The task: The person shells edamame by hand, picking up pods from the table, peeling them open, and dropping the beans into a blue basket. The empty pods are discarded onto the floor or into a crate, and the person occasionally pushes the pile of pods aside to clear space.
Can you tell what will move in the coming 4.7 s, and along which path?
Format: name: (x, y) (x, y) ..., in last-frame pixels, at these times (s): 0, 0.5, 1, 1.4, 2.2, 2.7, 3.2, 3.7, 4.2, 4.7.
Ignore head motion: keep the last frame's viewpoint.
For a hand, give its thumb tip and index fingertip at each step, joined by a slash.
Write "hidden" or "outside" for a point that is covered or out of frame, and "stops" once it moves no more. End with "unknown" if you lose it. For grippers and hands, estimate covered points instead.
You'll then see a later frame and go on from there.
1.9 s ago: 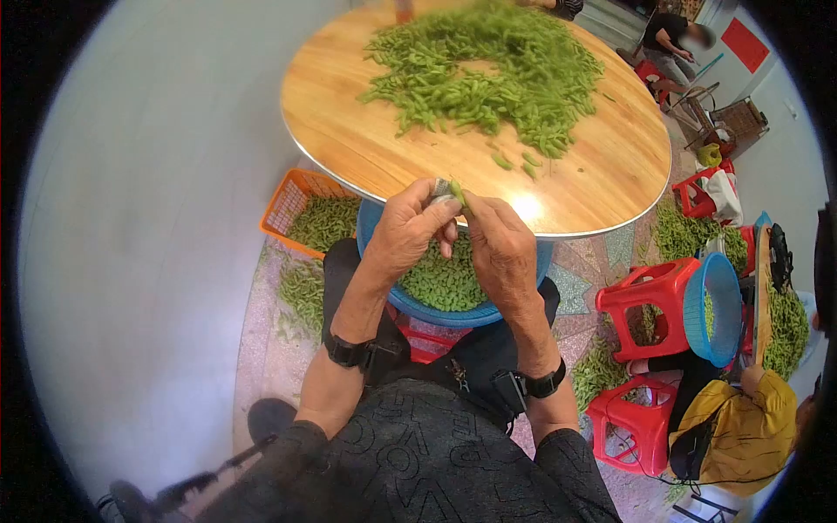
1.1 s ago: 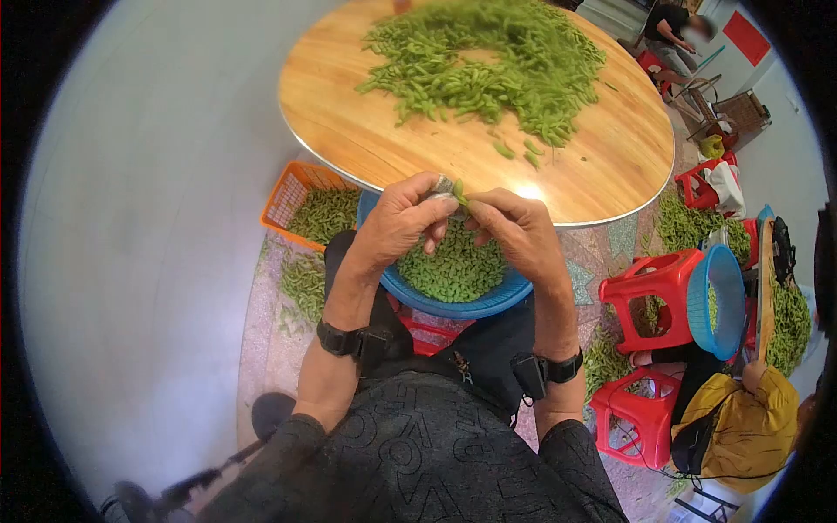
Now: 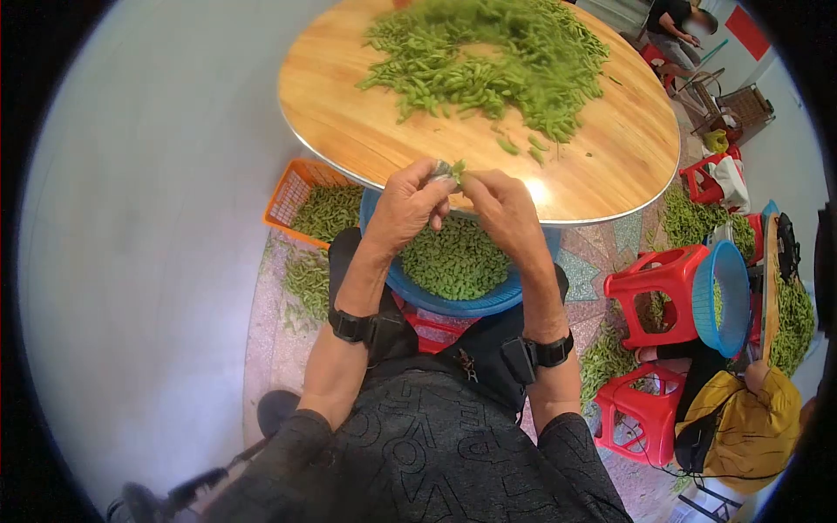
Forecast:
green edamame pod: (456, 171) (449, 172) (444, 179) (447, 192) (316, 188) hidden hidden hidden hidden hidden
green edamame pod: (536, 156) (536, 156) (536, 156) (536, 156) (536, 156) (536, 156) (518, 159) (473, 181) (469, 190) (468, 192)
left hand: (452, 182)/(454, 186) (443, 180)/(447, 184) (440, 190)/(445, 194) (440, 206)/(445, 208) (311, 194)/(314, 194) (293, 201)/(297, 204) (405, 184)/(413, 186) (458, 181)/(465, 183) (457, 190)/(464, 187) (456, 197)/(464, 195)
right hand: (471, 181)/(462, 183) (460, 187)/(441, 185) (453, 181)/(450, 169) (450, 193)/(446, 187) (459, 232)/(452, 225) (543, 168)/(544, 163) (519, 160)/(517, 162) (486, 187)/(481, 187) (484, 198)/(483, 196) (482, 201)/(481, 196)

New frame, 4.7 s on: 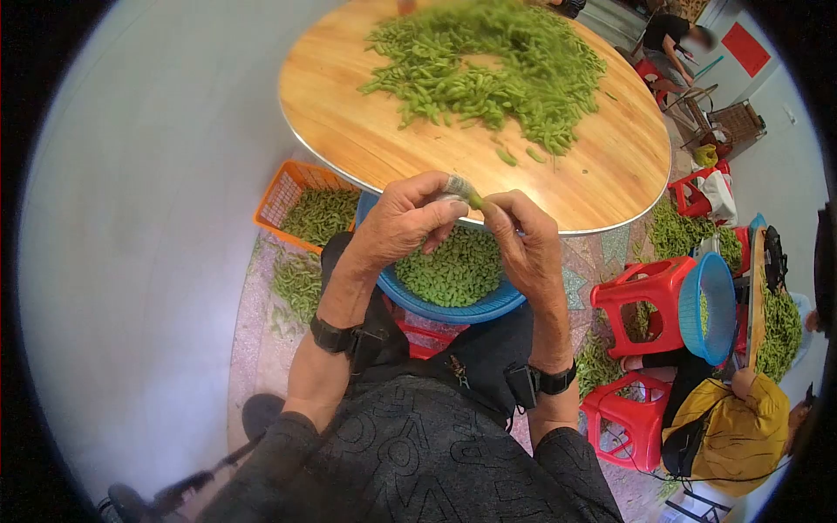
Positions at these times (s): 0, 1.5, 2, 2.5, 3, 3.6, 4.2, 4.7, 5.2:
green edamame pod: (475, 200) (469, 208) (447, 249) (443, 261) (443, 259) (451, 266) (432, 260) (437, 253) hidden
left hand: (463, 205)/(470, 203) (457, 211)/(457, 214) (436, 255)/(434, 248) (437, 268)/(436, 258) (440, 255)/(435, 246) (427, 253)/(424, 244) (426, 257)/(428, 236) (423, 256)/(420, 233) (412, 267)/(408, 237)
right hand: (487, 209)/(485, 205) (483, 210)/(468, 219) (453, 255)/(447, 258) (447, 267)/(442, 272) (449, 265)/(446, 269) (459, 271)/(454, 271) (444, 265)/(438, 259) (448, 260)/(439, 250) (391, 248)/(390, 236)

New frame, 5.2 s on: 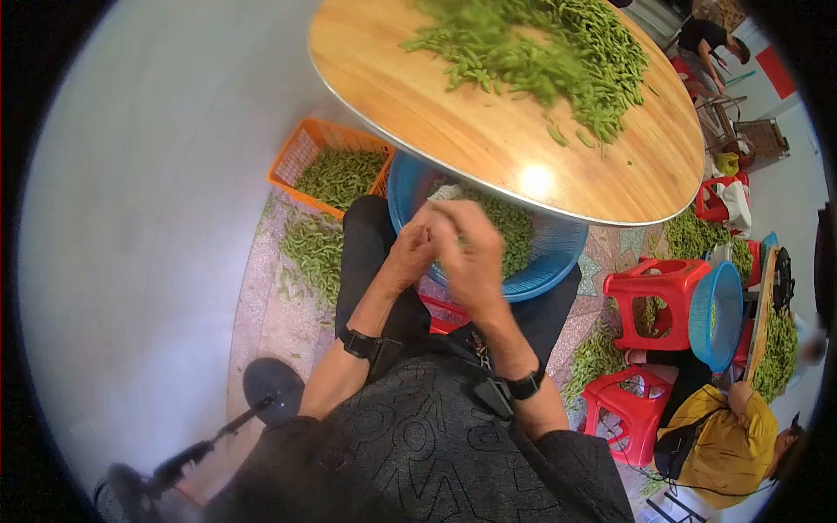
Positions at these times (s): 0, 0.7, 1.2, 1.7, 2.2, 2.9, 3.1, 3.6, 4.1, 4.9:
green edamame pod: hidden hidden hidden hidden hidden (578, 107) (562, 126) (557, 139) (558, 139) (551, 145)
left hand: (453, 241)/(450, 208) (482, 261)/(481, 224) (470, 251)/(470, 237) (476, 257)/(476, 227) (472, 182)/(476, 160) (525, 137)/(521, 133) (544, 132)/(543, 133) (553, 142)/(553, 147) (552, 146)/(552, 150) (549, 149)/(548, 154)
right hand: (440, 220)/(439, 207) (479, 230)/(484, 222) (484, 240)/(491, 237) (481, 238)/(487, 232) (587, 108)/(591, 105) (579, 114)/(573, 106) (572, 130)/(561, 125) (564, 153)/(561, 144) (562, 155)/(566, 142) (554, 162)/(559, 147)

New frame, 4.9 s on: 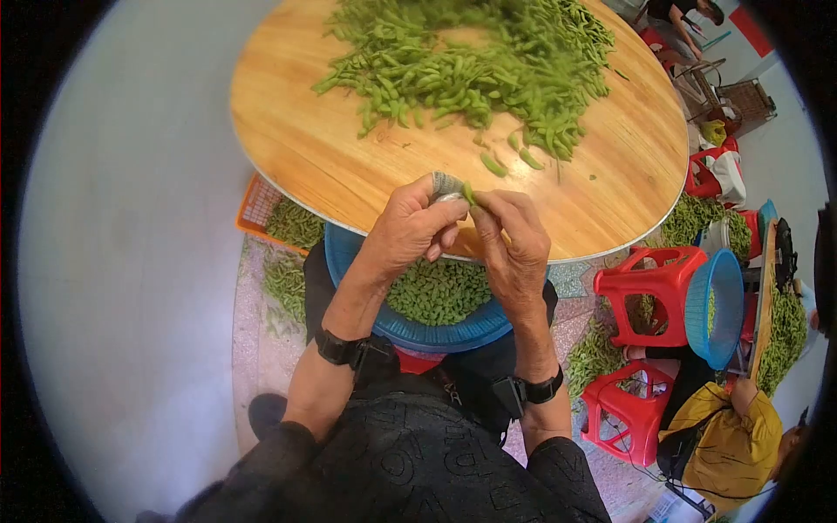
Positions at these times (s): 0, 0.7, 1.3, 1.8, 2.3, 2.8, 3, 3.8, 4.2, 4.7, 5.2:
green edamame pod: (468, 195) (468, 201) (463, 203) (460, 206) (451, 195) (451, 202) (449, 202) (436, 196) (437, 202) (414, 200) (398, 193)
left hand: (464, 203)/(466, 207) (458, 212)/(463, 214) (453, 210)/(457, 212) (449, 209)/(453, 213) (445, 202)/(445, 207) (438, 213)/(431, 213) (439, 209)/(435, 207) (420, 200)/(424, 203) (421, 210)/(423, 213) (402, 206)/(404, 211) (386, 213)/(392, 211)
right hand: (476, 215)/(480, 196) (474, 220)/(478, 200) (469, 224)/(473, 204) (475, 209)/(463, 195) (457, 202)/(451, 192) (461, 197)/(453, 203) (455, 201)/(453, 202) (446, 198)/(440, 206) (447, 204)/(444, 208) (445, 207)/(426, 201) (407, 200)/(402, 209)

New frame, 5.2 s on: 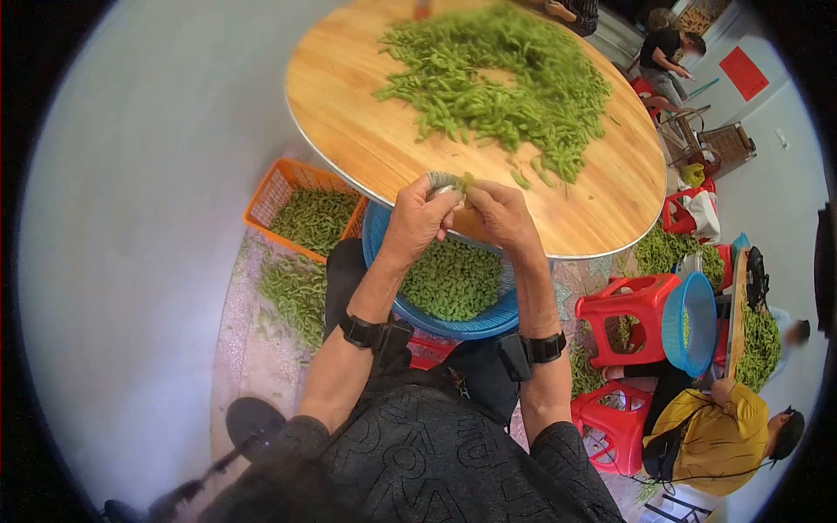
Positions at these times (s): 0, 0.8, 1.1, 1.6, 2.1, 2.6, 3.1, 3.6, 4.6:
green edamame pod: hidden hidden hidden hidden hidden hidden (500, 170) (489, 187) (487, 187)
left hand: (459, 195)/(460, 195) (290, 205)/(289, 200) (321, 203)/(323, 203) (331, 211)/(335, 208) (347, 209)/(350, 204) (423, 187)/(427, 185) (474, 184)/(476, 184) (482, 193)/(484, 199) (482, 195)/(482, 202)
right hand: (469, 191)/(460, 199) (445, 239)/(429, 222) (486, 213)/(478, 208) (452, 119)/(461, 120) (483, 128)/(489, 117) (496, 154)/(498, 157) (504, 179)/(499, 183) (497, 194)/(491, 189) (493, 199)/(494, 187)

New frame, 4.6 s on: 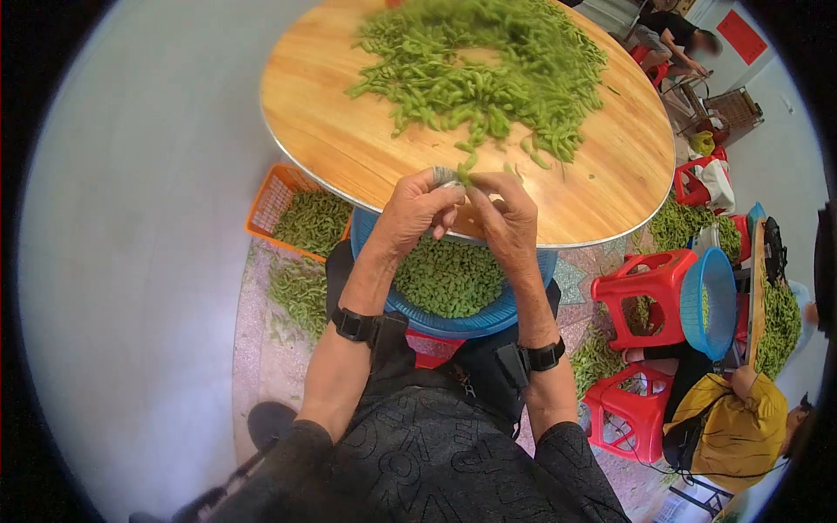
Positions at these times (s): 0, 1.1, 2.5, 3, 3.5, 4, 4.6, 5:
green edamame pod: (466, 179) (463, 179) (471, 186) (471, 188) (467, 187) (464, 186) (474, 191) (480, 194)
left hand: (459, 189)/(461, 196) (462, 188)/(461, 196) (465, 195)/(463, 203) (461, 194)/(461, 199) (458, 190)/(458, 195) (460, 194)/(457, 200) (470, 196)/(470, 201) (478, 205)/(479, 209)
right hand: (473, 192)/(474, 178) (472, 190)/(465, 186) (480, 192)/(471, 189) (487, 187)/(475, 187) (475, 195)/(469, 192) (471, 199)/(471, 190) (494, 190)/(492, 181) (491, 195)/(484, 193)

